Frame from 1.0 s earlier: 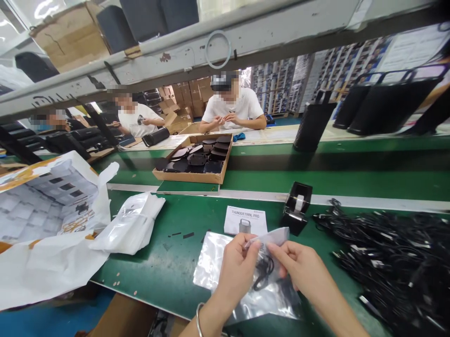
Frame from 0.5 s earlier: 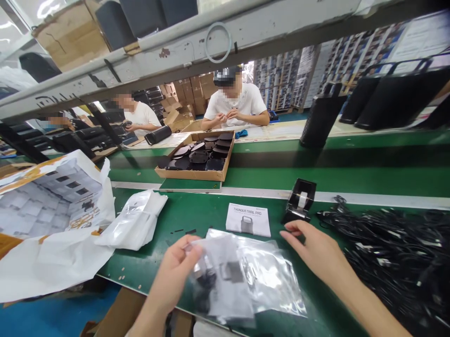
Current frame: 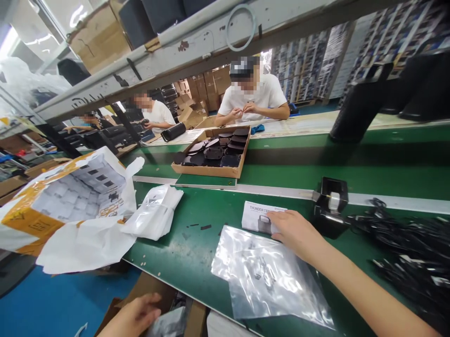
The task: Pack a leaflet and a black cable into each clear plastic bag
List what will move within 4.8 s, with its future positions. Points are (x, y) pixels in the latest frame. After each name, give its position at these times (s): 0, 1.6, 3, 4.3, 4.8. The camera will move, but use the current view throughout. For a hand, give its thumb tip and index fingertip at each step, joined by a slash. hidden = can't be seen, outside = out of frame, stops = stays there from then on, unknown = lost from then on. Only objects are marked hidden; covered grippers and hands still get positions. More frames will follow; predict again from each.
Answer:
white product leaflet: (260, 219) hidden (312, 291) (267, 260) (257, 257)
coiled black cable: hidden hidden hidden (320, 272) (293, 260)
left hand: (165, 312)/(168, 303) (281, 268)/(284, 276) (287, 283)/(294, 291) (293, 268)/(297, 277) (289, 261)/(294, 271)

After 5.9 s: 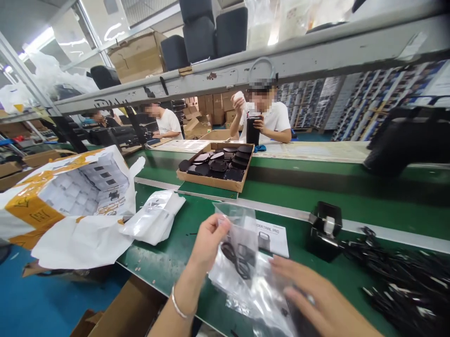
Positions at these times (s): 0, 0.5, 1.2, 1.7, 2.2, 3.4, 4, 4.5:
white product leaflet: (238, 248) (285, 276) (290, 279) (285, 270) (278, 263) (226, 282) hidden hidden
clear plastic bag: (236, 251) (288, 284) (294, 287) (288, 283) (283, 274) (228, 287) hidden hidden
coiled black cable: (236, 260) (285, 291) (295, 287) (290, 285) (286, 279) (227, 302) hidden hidden
white product leaflet: (271, 239) (271, 239) (271, 239) (271, 239) (271, 239) (271, 239) (262, 232) (261, 232)
left hand: (231, 218)/(228, 226) (276, 241)/(279, 252) (264, 232)/(268, 229) (282, 248)/(280, 251) (276, 246)/(273, 246) (224, 261)/(219, 250) outside/(283, 317) (246, 270)/(250, 262)
right hand: (284, 279)/(267, 262) (309, 252)/(298, 251) (324, 262)/(307, 259) (338, 236)/(337, 244) (324, 242)/(323, 251) (284, 267)/(284, 265) (265, 238)/(266, 233) (262, 243)/(262, 239)

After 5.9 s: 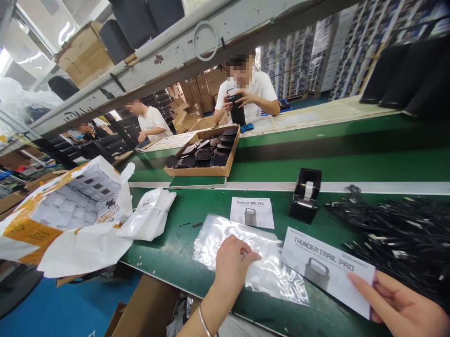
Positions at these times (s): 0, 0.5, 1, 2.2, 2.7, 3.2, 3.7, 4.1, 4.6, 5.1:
white product leaflet: hidden (295, 265) (278, 273) (241, 248) (234, 243) (232, 230) (223, 241) (248, 238) (256, 242) (256, 243)
clear plastic bag: (250, 259) (246, 257) (248, 250) (247, 254) (243, 251) (244, 235) (227, 238) (255, 244) (261, 248) (263, 250)
coiled black cable: hidden hidden hidden (321, 284) (262, 250) (242, 254) (224, 248) (251, 246) (261, 249) (262, 254)
left hand: (256, 255)/(252, 257) (247, 252)/(253, 262) (262, 269)/(266, 277) (271, 260)/(273, 267) (265, 240)/(265, 247) (236, 230)/(244, 214) (217, 214)/(219, 221) (240, 216)/(250, 226) (241, 224)/(248, 227) (258, 230)/(253, 233)

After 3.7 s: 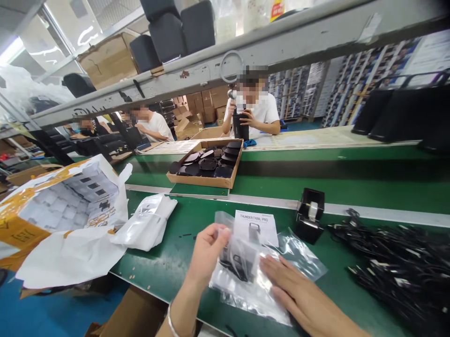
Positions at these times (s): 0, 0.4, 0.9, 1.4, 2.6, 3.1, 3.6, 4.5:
white product leaflet: (239, 257) (263, 256) (271, 262) (271, 263) (266, 259) (268, 272) hidden hidden
clear plastic bag: (240, 255) (268, 262) (274, 267) (276, 270) (270, 265) (272, 276) hidden hidden
coiled black cable: (236, 265) (264, 265) (275, 269) (274, 274) (272, 279) (274, 292) hidden hidden
left hand: (231, 228)/(230, 235) (254, 232)/(262, 243) (254, 240)/(259, 244) (271, 248)/(264, 251) (257, 239)/(259, 241) (262, 250)/(262, 258) unknown
right hand: (270, 291)/(257, 269) (285, 255)/(280, 247) (290, 248)/(279, 243) (302, 256)/(286, 255) (315, 259)/(319, 271) (268, 259)/(290, 292) (261, 239)/(256, 229) (260, 239)/(252, 228)

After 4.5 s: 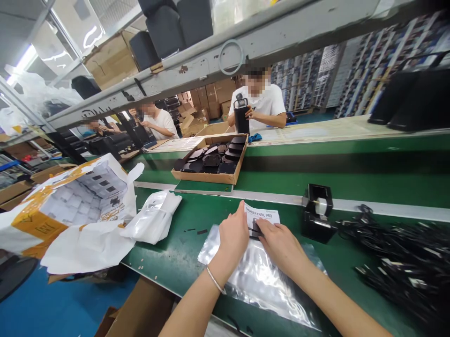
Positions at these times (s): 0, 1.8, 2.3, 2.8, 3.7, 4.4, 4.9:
white product leaflet: (261, 222) hidden (319, 289) (310, 304) (255, 259) (257, 258) (223, 252)
clear plastic bag: (257, 271) (252, 270) (246, 268) (246, 264) (252, 266) (249, 265) (234, 254)
coiled black cable: hidden hidden hidden hidden (381, 281) (277, 268) (233, 250)
left hand: (242, 215)/(241, 202) (252, 260)/(259, 271) (259, 266)/(263, 272) (268, 277)/(274, 282) (279, 277)/(280, 287) (280, 273)/(283, 282) (221, 213)/(226, 211)

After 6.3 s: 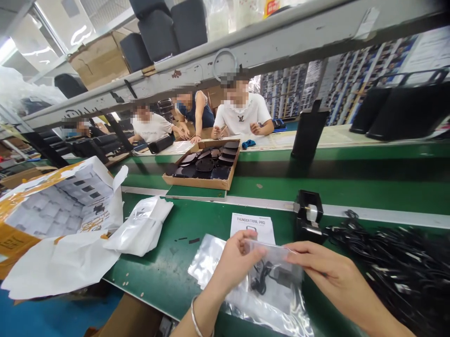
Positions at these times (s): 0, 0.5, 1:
white product leaflet: (271, 273) (273, 270) (265, 263)
clear plastic bag: (272, 279) (273, 269) (268, 263)
coiled black cable: (267, 277) (263, 272) (262, 269)
left hand: (265, 246)/(259, 238) (261, 238)/(258, 249) (251, 238)/(254, 247)
right hand: (299, 260)/(283, 263) (309, 217)/(308, 225) (300, 265)/(295, 256)

